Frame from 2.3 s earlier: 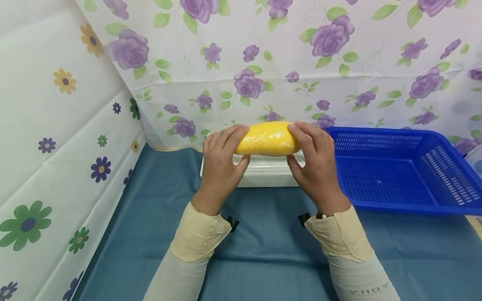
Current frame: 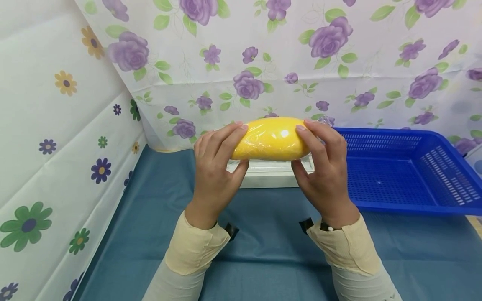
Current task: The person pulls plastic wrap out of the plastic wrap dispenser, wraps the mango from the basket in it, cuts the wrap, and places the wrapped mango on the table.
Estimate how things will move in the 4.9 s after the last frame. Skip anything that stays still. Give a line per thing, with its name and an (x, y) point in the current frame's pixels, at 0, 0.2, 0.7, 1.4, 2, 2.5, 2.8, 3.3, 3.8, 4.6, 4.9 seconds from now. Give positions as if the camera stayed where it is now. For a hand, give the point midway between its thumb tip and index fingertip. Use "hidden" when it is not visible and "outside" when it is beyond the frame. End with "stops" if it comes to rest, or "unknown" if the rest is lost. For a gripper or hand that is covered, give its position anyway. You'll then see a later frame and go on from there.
yellow mango: (270, 139) (270, 140) (272, 157) (271, 186) (270, 209) (268, 217) (265, 219) (264, 218) (266, 213) (265, 209) (265, 206)
clear plastic wrap sheet: (270, 159) (270, 160) (272, 163) (270, 182) (268, 196) (265, 203) (264, 203) (262, 202) (263, 198) (264, 196) (265, 194)
left hand: (243, 142) (244, 143) (246, 158) (249, 190) (250, 213) (251, 218) (251, 219) (249, 216) (252, 214) (254, 207) (253, 205)
right hand: (292, 142) (292, 143) (295, 160) (293, 188) (290, 208) (284, 218) (270, 227) (265, 221) (268, 212) (266, 210) (267, 207)

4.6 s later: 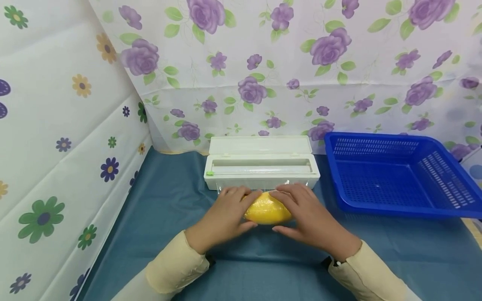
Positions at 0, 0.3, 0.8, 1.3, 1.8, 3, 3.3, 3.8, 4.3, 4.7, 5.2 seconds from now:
yellow mango: (267, 208) (267, 206) (267, 203) (267, 199) (266, 196) (264, 195) (263, 196) (262, 195) (261, 195) (261, 194) (266, 195)
left hand: (257, 207) (256, 205) (258, 202) (256, 199) (256, 195) (255, 194) (255, 192) (246, 184) (234, 176) (225, 172) (221, 173)
right hand: (268, 210) (269, 207) (268, 202) (268, 198) (267, 195) (266, 194) (267, 194) (266, 191) (255, 186) (241, 184) (228, 183)

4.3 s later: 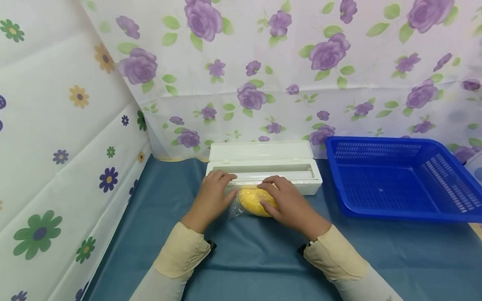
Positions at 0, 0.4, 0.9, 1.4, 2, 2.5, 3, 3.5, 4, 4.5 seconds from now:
left hand: (234, 183) (226, 178) (222, 179) (219, 180) (216, 181) stops
right hand: (256, 192) (242, 191) (228, 191) (215, 185) (209, 179) stops

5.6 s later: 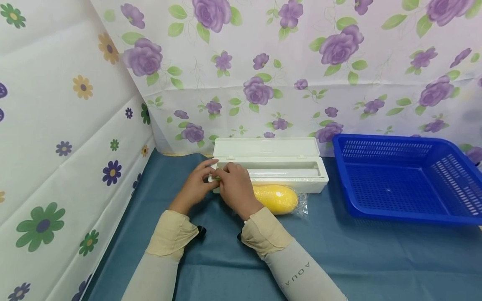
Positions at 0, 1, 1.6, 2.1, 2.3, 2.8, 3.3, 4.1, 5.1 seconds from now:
green slide cutter: (215, 177) (215, 177) (216, 178) (217, 178) (217, 178) (219, 178) (221, 178) stops

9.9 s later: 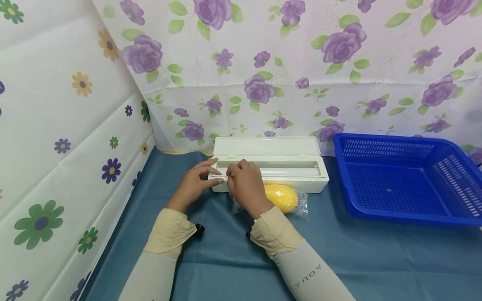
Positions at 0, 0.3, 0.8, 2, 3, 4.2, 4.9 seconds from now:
green slide cutter: (231, 176) (233, 175) (235, 175) (237, 175) (238, 176) (240, 176) (243, 176)
right hand: (227, 174) (227, 174) (229, 174) (231, 174) (232, 175) (235, 176) (236, 175)

